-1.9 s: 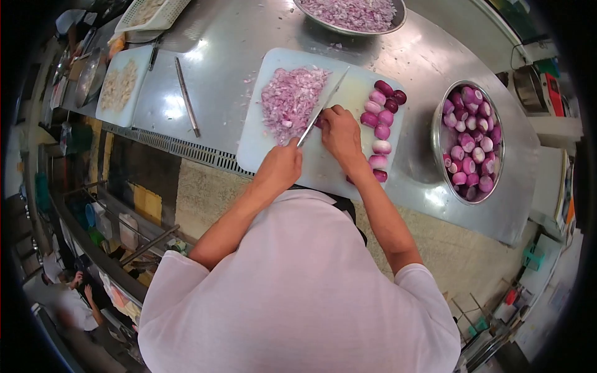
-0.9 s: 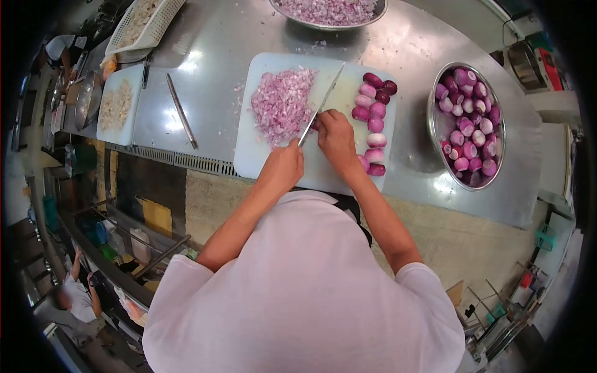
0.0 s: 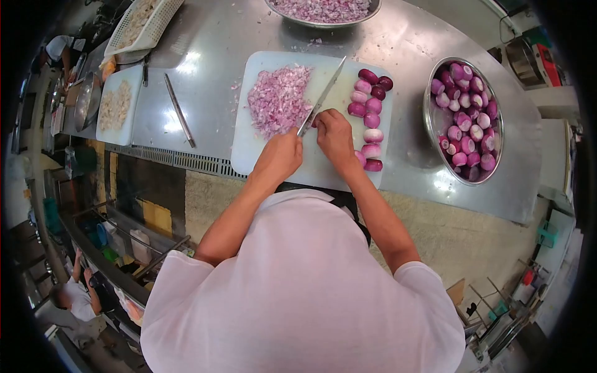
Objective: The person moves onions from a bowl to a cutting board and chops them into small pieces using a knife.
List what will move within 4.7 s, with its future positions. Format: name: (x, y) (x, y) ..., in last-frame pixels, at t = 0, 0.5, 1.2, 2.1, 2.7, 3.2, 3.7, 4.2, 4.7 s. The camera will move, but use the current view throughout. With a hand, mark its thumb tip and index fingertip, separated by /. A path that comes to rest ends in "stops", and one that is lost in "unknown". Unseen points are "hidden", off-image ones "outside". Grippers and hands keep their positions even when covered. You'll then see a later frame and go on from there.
steel cleaver knife: (322, 97) (318, 98) (311, 96) (325, 98) (327, 113) (306, 94) (308, 96) (314, 97) (316, 103)
peeled red onion half: (356, 109) (356, 109) (356, 109) (356, 109) (355, 108) (315, 111) (314, 111) (316, 110) (319, 112)
left hand: (300, 138)/(296, 138) (297, 138)/(293, 139) (291, 140)/(287, 139) (303, 137)/(299, 138) (309, 148)/(303, 150) (289, 132)/(283, 133) (291, 135)/(289, 135) (296, 134)/(291, 133) (295, 140)/(290, 134)
right hand: (322, 120)/(319, 120) (322, 117)/(318, 116) (321, 121)/(317, 116) (325, 124)/(323, 122) (364, 114)/(362, 108) (320, 110)/(317, 107) (322, 111)/(316, 105) (324, 110)/(318, 106) (325, 111)/(322, 108)

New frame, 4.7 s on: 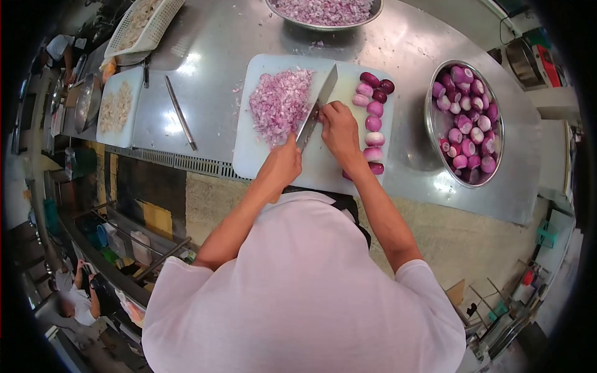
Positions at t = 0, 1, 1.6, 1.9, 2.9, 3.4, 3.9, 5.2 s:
steel cleaver knife: (318, 106) (323, 115) (320, 111) (325, 109) (324, 98) (332, 98) (315, 110) (306, 97)
peeled red onion half: hidden hidden hidden hidden hidden hidden (356, 164) (316, 116)
left hand: (298, 144)/(292, 138) (295, 154)/(294, 149) (293, 156)/(293, 144) (299, 155)/(296, 147) (301, 139)/(297, 134) (309, 137)/(305, 133) (295, 146)/(291, 141) (290, 136)/(286, 133)
right hand: (327, 114)/(324, 111) (331, 117)/(330, 116) (330, 115)/(328, 112) (333, 116)/(330, 113) (330, 121)/(326, 118) (333, 123)/(329, 121) (359, 170)/(358, 155) (320, 115)/(313, 107)

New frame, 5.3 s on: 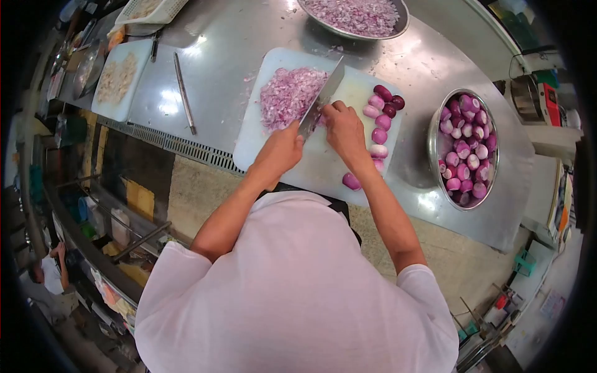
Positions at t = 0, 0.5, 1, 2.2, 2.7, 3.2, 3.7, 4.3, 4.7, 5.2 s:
steel cleaver knife: (323, 98) (327, 99) (328, 101) (340, 108) (339, 113) (331, 106) (335, 106) (331, 104) (332, 105) (340, 104)
peeled red onion half: (323, 118) (325, 119) (328, 120) (334, 124) (336, 125) (330, 120) (329, 121) (331, 118) (329, 122) (330, 124)
left hand: (300, 136)/(294, 133) (304, 138)/(301, 135) (307, 137)/(303, 134) (301, 150)/(302, 140) (306, 150)/(305, 141) (299, 147)/(298, 137) (303, 148)/(302, 141) (301, 144)/(299, 139) (303, 143)/(300, 137) (311, 141)/(308, 136)
right hand: (332, 119)/(327, 110) (333, 120)/(329, 111) (336, 119)/(332, 113) (339, 122)/(337, 117) (341, 124)/(340, 120) (342, 123)/(338, 117) (338, 120)/(335, 117) (341, 122)/(337, 117) stops

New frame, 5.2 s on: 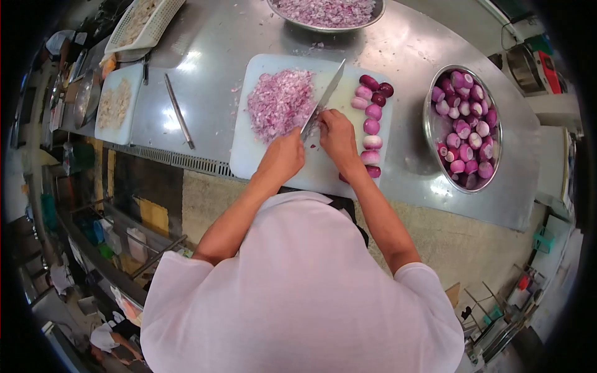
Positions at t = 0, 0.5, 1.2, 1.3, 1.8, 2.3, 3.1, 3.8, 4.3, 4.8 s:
steel cleaver knife: (324, 100) (328, 98) (332, 100) (332, 99) (323, 124) (306, 128) (310, 100) (316, 99) stops
peeled red onion half: (343, 176) (343, 176) (343, 176) (343, 176) (343, 176) (340, 168) (311, 115) (316, 115) (317, 116) (320, 118)
left hand: (300, 141)/(297, 137) (304, 140)/(301, 135) (309, 141)/(306, 138) (310, 141)/(306, 137) (290, 163)/(288, 153) (272, 166)/(272, 153) (286, 142)/(284, 134) (292, 139)/(287, 134) stops
right hand: (326, 121)/(323, 118) (328, 121)/(325, 119) (331, 124)/(330, 124) (333, 125)/(331, 124) (362, 162)/(364, 154) (347, 179)/(347, 165) (322, 116)/(316, 110) (324, 115)/(319, 109) (325, 115)/(321, 110) (328, 117)/(324, 115)

